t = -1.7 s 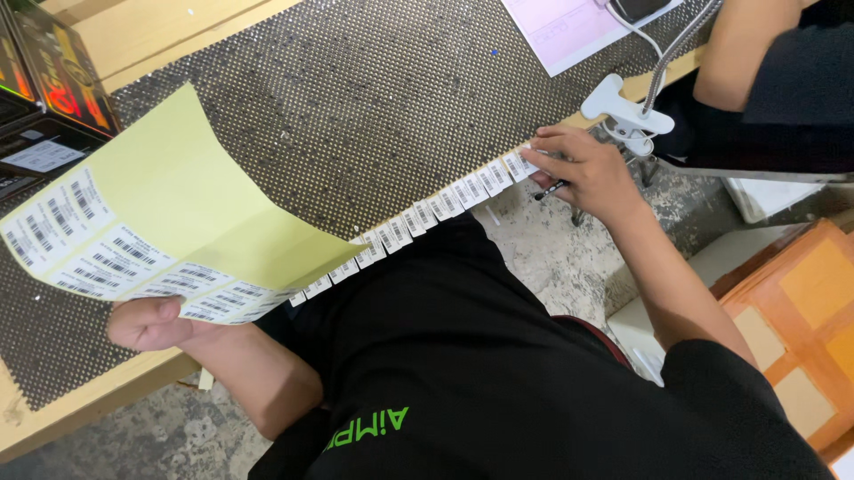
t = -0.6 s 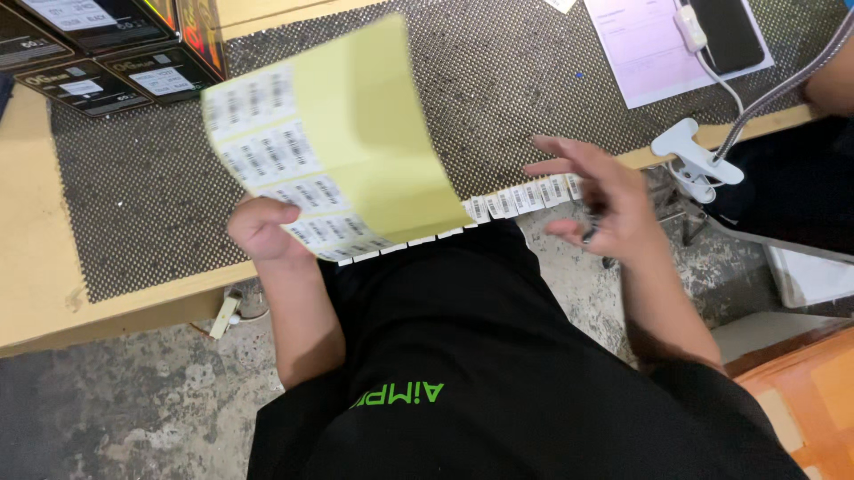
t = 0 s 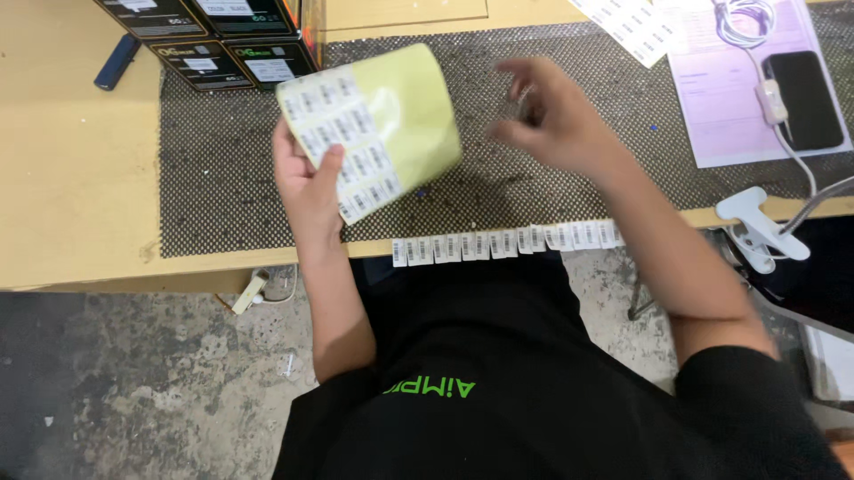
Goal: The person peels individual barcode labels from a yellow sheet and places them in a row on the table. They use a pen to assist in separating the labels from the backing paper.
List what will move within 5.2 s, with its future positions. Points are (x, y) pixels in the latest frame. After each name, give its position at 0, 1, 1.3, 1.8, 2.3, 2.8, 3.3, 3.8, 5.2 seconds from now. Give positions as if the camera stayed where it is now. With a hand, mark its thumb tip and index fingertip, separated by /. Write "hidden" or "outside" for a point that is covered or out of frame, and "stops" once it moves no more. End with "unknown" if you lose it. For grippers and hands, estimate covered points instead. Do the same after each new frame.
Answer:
yellow barcode label sheet: (371, 127) (389, 143) (427, 149) (437, 117) (420, 135) (420, 248) (337, 309) (271, 306) (303, 319)
black and clear pen: (526, 107) (562, 124) stops
left hand: (344, 156)/(300, 119) (348, 163)/(315, 128) (385, 169)/(353, 127) (409, 199)/(367, 133) (412, 207)/(378, 148) (369, 290)/(378, 218) (287, 378)/(307, 328) (256, 324)/(248, 312) (266, 322)/(268, 319)
right hand: (502, 143)/(497, 83) (558, 177)/(563, 156) (520, 208)/(550, 116) (500, 151)/(496, 135) (423, 218)/(417, 192) (427, 195)/(412, 126) (362, 303)/(313, 227) (302, 304)/(272, 245) (316, 313)/(308, 300)

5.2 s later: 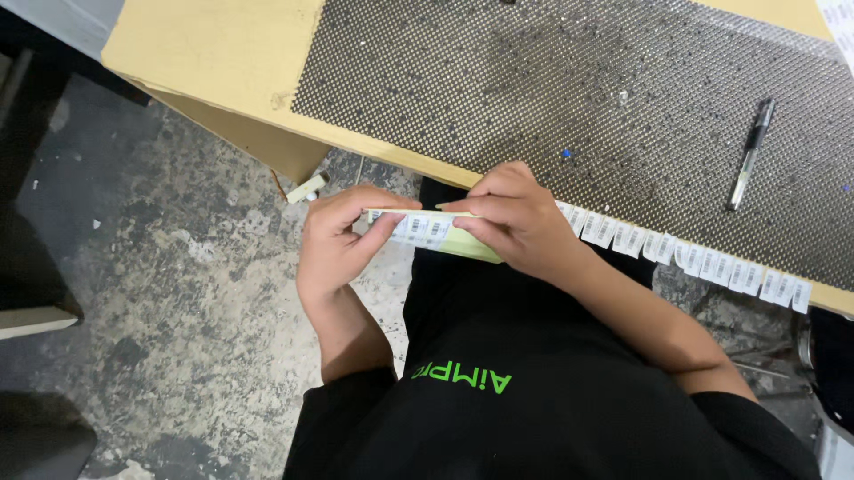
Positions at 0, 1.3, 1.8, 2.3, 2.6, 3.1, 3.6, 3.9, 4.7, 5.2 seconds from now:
yellow barcode label sheet: (440, 231) (456, 236) (461, 242) (462, 238) (467, 240) (464, 235) (462, 236) (459, 235) (448, 272) (471, 256)
row of four barcode labels: hidden hidden hidden hidden hidden (445, 204) (442, 207) (441, 204) (427, 246) (471, 228)
left hand: (406, 218)/(411, 215) (456, 219)/(458, 201) (459, 225)/(456, 215) (460, 226)/(458, 213) (459, 225)/(456, 216) (453, 215)/(442, 203) (449, 213)/(436, 207) (441, 206)/(424, 216) (432, 255)/(414, 262) (467, 243)/(437, 258)
right hand: (454, 230)/(451, 214) (470, 222)/(465, 216) (466, 228)/(464, 216) (471, 225)/(472, 222) (473, 220)/(479, 220) (473, 211)/(480, 215) (467, 230)/(481, 229) (464, 229)/(478, 241) (453, 282)/(471, 274) (492, 261)/(510, 276)

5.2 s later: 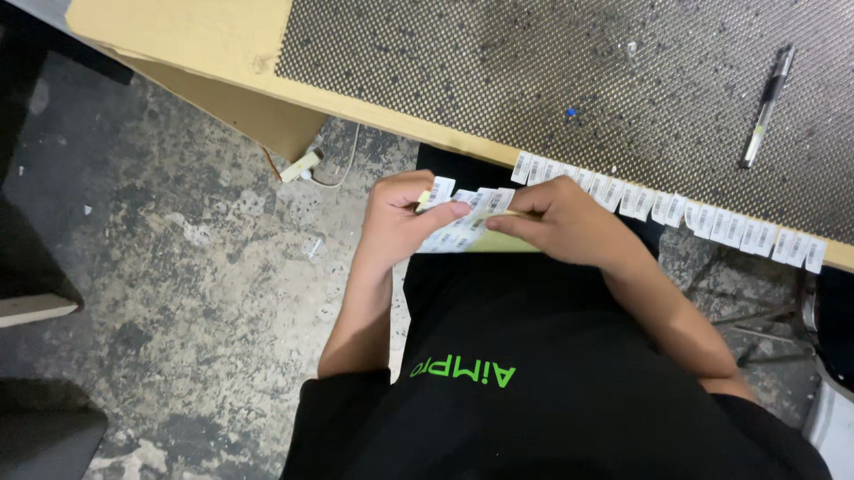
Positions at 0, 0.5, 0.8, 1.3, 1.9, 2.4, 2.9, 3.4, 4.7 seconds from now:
yellow barcode label sheet: (474, 227) (468, 224) (444, 204) (456, 202) (453, 197) (459, 182) (449, 172) (461, 173) (450, 177)
row of four barcode labels: (472, 197) (455, 181) (426, 151) (436, 158) (416, 200) (434, 193) (432, 181) (463, 158) (462, 147)
left hand: (469, 212)/(438, 230) (460, 203)/(441, 218) (431, 175)/(418, 194) (439, 173)/(423, 190) (421, 215)/(409, 219) (427, 208)/(431, 202) (423, 196)/(430, 189) (468, 171)/(455, 190) (461, 162)/(447, 183)
right hand: (496, 232)/(514, 246) (487, 230)/(491, 226) (526, 225)/(525, 202) (511, 274)/(496, 258) (458, 268)/(450, 236) (484, 271)/(461, 228) (476, 265)/(463, 228) (493, 261)/(479, 226) (462, 206)/(464, 162)

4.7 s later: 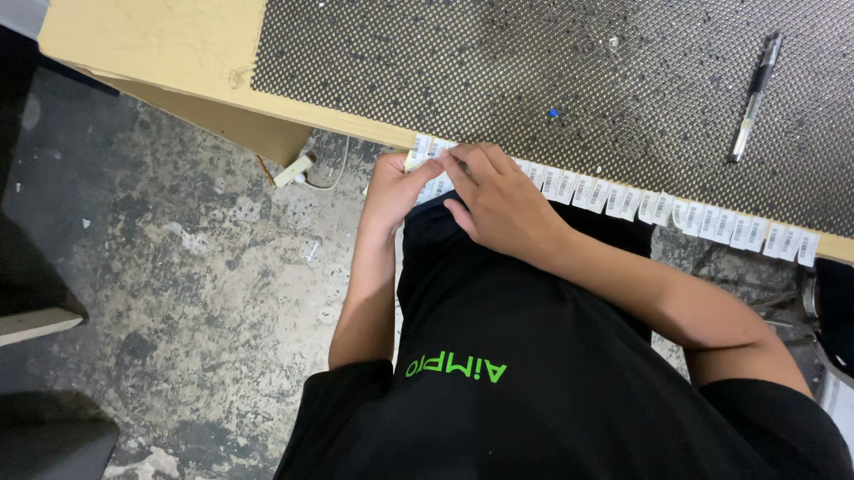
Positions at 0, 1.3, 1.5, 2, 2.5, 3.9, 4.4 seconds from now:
yellow barcode label sheet: (435, 180) (427, 179) (426, 176) (426, 179) (424, 206) (448, 231) (429, 223)
row of four barcode labels: hidden hidden hidden hidden hidden (444, 191) (418, 176)
left hand: (445, 164)/(432, 186) (409, 175)/(428, 163) (413, 179)/(421, 166) (421, 171)/(425, 173) (400, 212)/(396, 218) (437, 210)/(420, 219) (417, 201)/(402, 218)
right hand: (446, 210)/(446, 166) (429, 209)/(432, 150) (431, 213)/(434, 153) (429, 218)/(433, 153) (453, 231)/(448, 167) (467, 232)/(478, 227) (454, 232)/(464, 233)

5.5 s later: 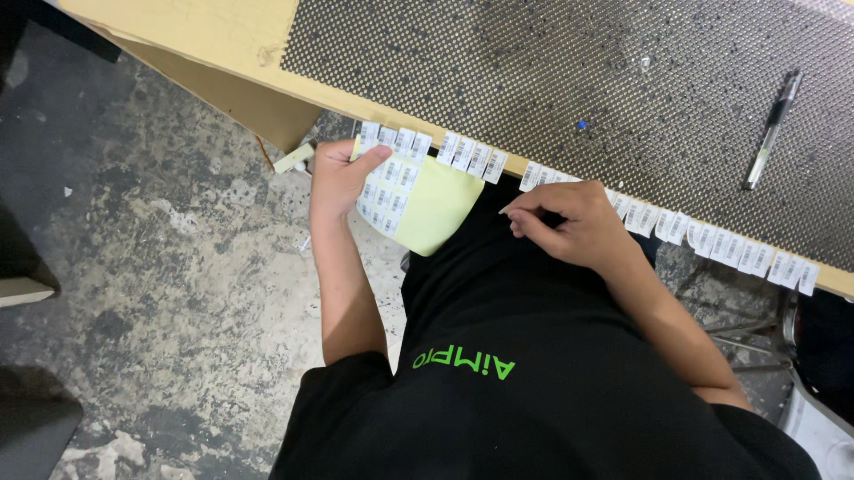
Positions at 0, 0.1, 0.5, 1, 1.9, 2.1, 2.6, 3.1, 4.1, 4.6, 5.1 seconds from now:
yellow barcode label sheet: (414, 195) (416, 193) (426, 193) (424, 194) (412, 202) (410, 203) (417, 219) (422, 190) (406, 203) (434, 204) (421, 224)
row of four barcode labels: (396, 139) (399, 134) (406, 132) (412, 132) (408, 126) (407, 125) (408, 131) (409, 139) (469, 153) stops
left hand: (391, 159)/(383, 163) (396, 154)/(389, 158) (410, 149)/(403, 157) (409, 150)/(402, 159) (391, 146)/(392, 168) (392, 144)/(394, 168) (384, 144)/(384, 167) (365, 173)/(380, 152) (347, 173)/(369, 163) (401, 193)/(389, 185) (390, 189)/(373, 216)
right hand: (512, 216)/(510, 225) (513, 216)/(512, 225) (508, 213)/(509, 222) (459, 226)/(451, 200) (410, 197)/(398, 142) (405, 198)/(392, 134) (370, 193)/(375, 128) (401, 125)/(363, 92) (425, 219)/(428, 181) (447, 204)/(454, 205) (441, 210)/(448, 218)

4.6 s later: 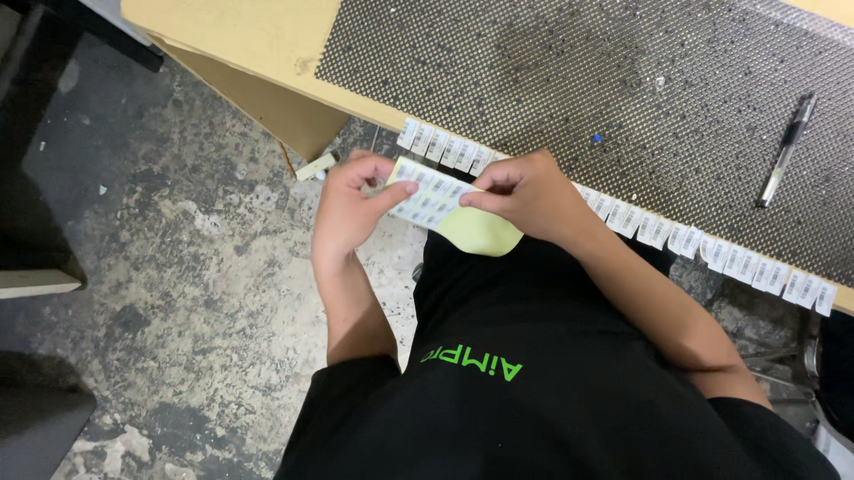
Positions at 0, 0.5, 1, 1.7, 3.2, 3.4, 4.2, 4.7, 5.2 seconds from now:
yellow barcode label sheet: (451, 207) (438, 226) (435, 226) (421, 218) (387, 172) (394, 166) (392, 167) (377, 165) (380, 174)
left hand: (421, 195)/(409, 187) (410, 191)/(393, 216) (411, 204)/(402, 211) (403, 195)/(385, 204) (357, 154)/(345, 164) (367, 147)/(355, 159) (373, 137)/(363, 156) (370, 136)/(359, 153) (363, 130)/(354, 156)
right hand: (464, 207)/(471, 208) (457, 214)/(464, 222) (456, 217)/(463, 224) (456, 223)/(466, 228) (457, 195)/(462, 204) (461, 186)/(461, 192) (432, 193)/(426, 171) (376, 193)/(366, 148) (379, 181)/(359, 133)

